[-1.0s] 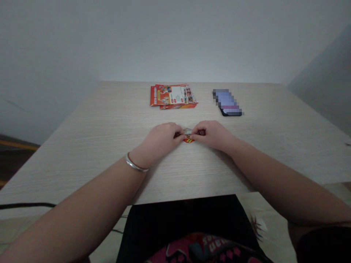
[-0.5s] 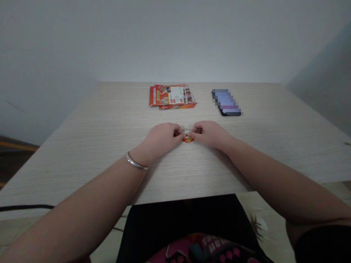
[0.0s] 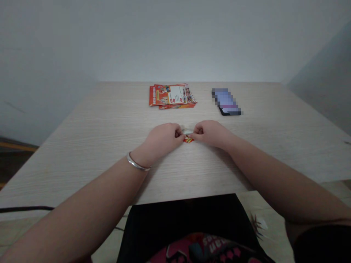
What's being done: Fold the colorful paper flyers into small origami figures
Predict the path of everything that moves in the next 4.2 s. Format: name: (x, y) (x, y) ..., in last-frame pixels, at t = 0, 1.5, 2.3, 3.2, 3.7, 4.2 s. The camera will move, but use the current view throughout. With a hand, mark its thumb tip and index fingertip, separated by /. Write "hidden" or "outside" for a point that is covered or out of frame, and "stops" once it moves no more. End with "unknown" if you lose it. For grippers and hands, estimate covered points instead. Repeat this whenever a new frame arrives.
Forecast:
left hand: (183, 136)/(179, 140) (186, 138)/(187, 136) (188, 144)/(190, 135) (189, 145)/(191, 136) (187, 143)/(188, 136) (184, 140)/(182, 139)
right hand: (188, 136)/(195, 138) (194, 129)/(199, 132) (195, 127)/(200, 131) (199, 133)/(196, 135) (203, 132)/(202, 135) (204, 132)/(204, 136)

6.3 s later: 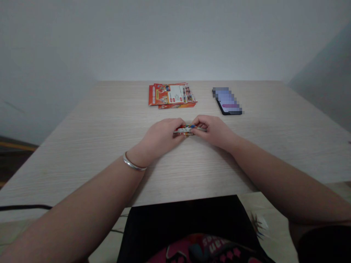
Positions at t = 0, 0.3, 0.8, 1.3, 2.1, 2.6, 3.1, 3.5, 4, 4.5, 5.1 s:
left hand: (185, 135)/(182, 132) (182, 135)/(185, 132) (180, 135)/(184, 137) (184, 138)/(188, 138) (185, 138)/(187, 138) (183, 135)/(183, 134) (184, 133)/(181, 135) (182, 133)/(181, 136) (184, 131)/(181, 136) (185, 131)/(180, 135) (184, 130)/(179, 132)
right hand: (191, 131)/(191, 131) (192, 133)/(192, 134) (191, 135)/(189, 137) (197, 134)/(195, 138) (198, 133)/(197, 133) (191, 137)/(190, 135) (191, 132)/(190, 134) (192, 133)/(192, 135) (191, 131)/(196, 135) stops

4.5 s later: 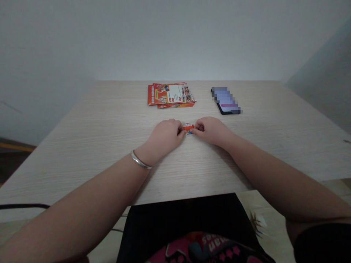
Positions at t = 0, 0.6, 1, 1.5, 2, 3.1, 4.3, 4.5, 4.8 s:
left hand: (184, 130)/(180, 135) (184, 129)/(179, 132) (183, 134)/(184, 134) (185, 139)/(188, 133) (183, 140)/(187, 135) (183, 140)/(181, 138) (181, 136)/(179, 140) (182, 135)/(178, 140) (184, 137)/(183, 135)
right hand: (191, 131)/(196, 135) (190, 130)/(196, 133) (191, 129)/(196, 132) (192, 128)/(197, 132) (192, 128)/(197, 131) (189, 131)/(198, 131) (198, 131)/(202, 129) (198, 131)/(203, 130) (197, 132)/(201, 127)

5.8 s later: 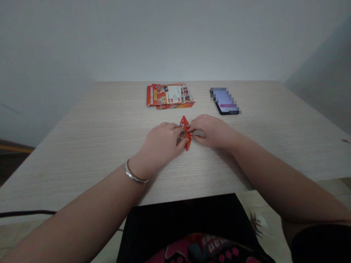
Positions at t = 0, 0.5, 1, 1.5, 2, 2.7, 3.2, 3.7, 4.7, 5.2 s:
left hand: (186, 138)/(184, 134) (181, 137)/(186, 134) (180, 138)/(182, 139) (183, 136)/(180, 139) (182, 137)/(180, 140) (182, 136)/(177, 140) (181, 134)/(176, 139) (182, 134)/(176, 138) (184, 138)/(186, 137) (182, 140)/(184, 137)
right hand: (193, 137)/(187, 135) (191, 137)/(187, 135) (190, 138)/(190, 137) (191, 135)/(189, 138) (188, 137)/(187, 139) (189, 135)/(192, 139) (188, 134)/(193, 138) (188, 133)/(193, 137) (192, 130)/(198, 133) (193, 129)/(198, 133)

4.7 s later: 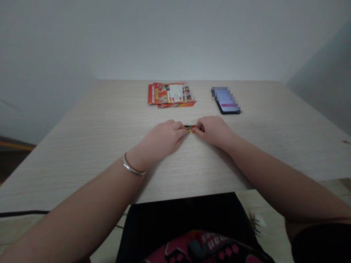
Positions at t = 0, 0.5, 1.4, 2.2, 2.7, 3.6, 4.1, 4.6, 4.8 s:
left hand: (185, 136)/(186, 135) (183, 138)/(185, 136) (181, 139)/(184, 135) (184, 143)/(188, 133) (183, 142)/(186, 135) (181, 139)/(182, 138) (180, 135)/(180, 137) (183, 135)/(181, 135) (183, 136)/(182, 137)
right hand: (193, 129)/(198, 132) (193, 128)/(198, 132) (193, 128)/(198, 132) (193, 130)/(198, 131) (194, 130)/(201, 130) (200, 130)/(202, 131) (197, 127)/(196, 124) (191, 136)/(190, 135) (191, 137)/(189, 134)

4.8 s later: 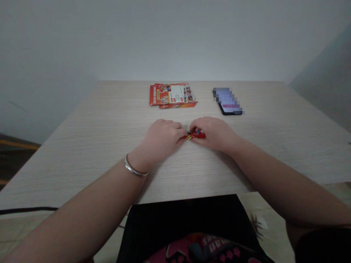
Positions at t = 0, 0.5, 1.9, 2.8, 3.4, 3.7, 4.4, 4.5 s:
right hand: (192, 138)/(190, 135) (192, 137)/(191, 139) (192, 133)/(191, 134) (194, 135)/(192, 135) (195, 140)/(194, 138) (193, 138)/(192, 136) (196, 137)/(195, 138) (198, 137)/(197, 137)

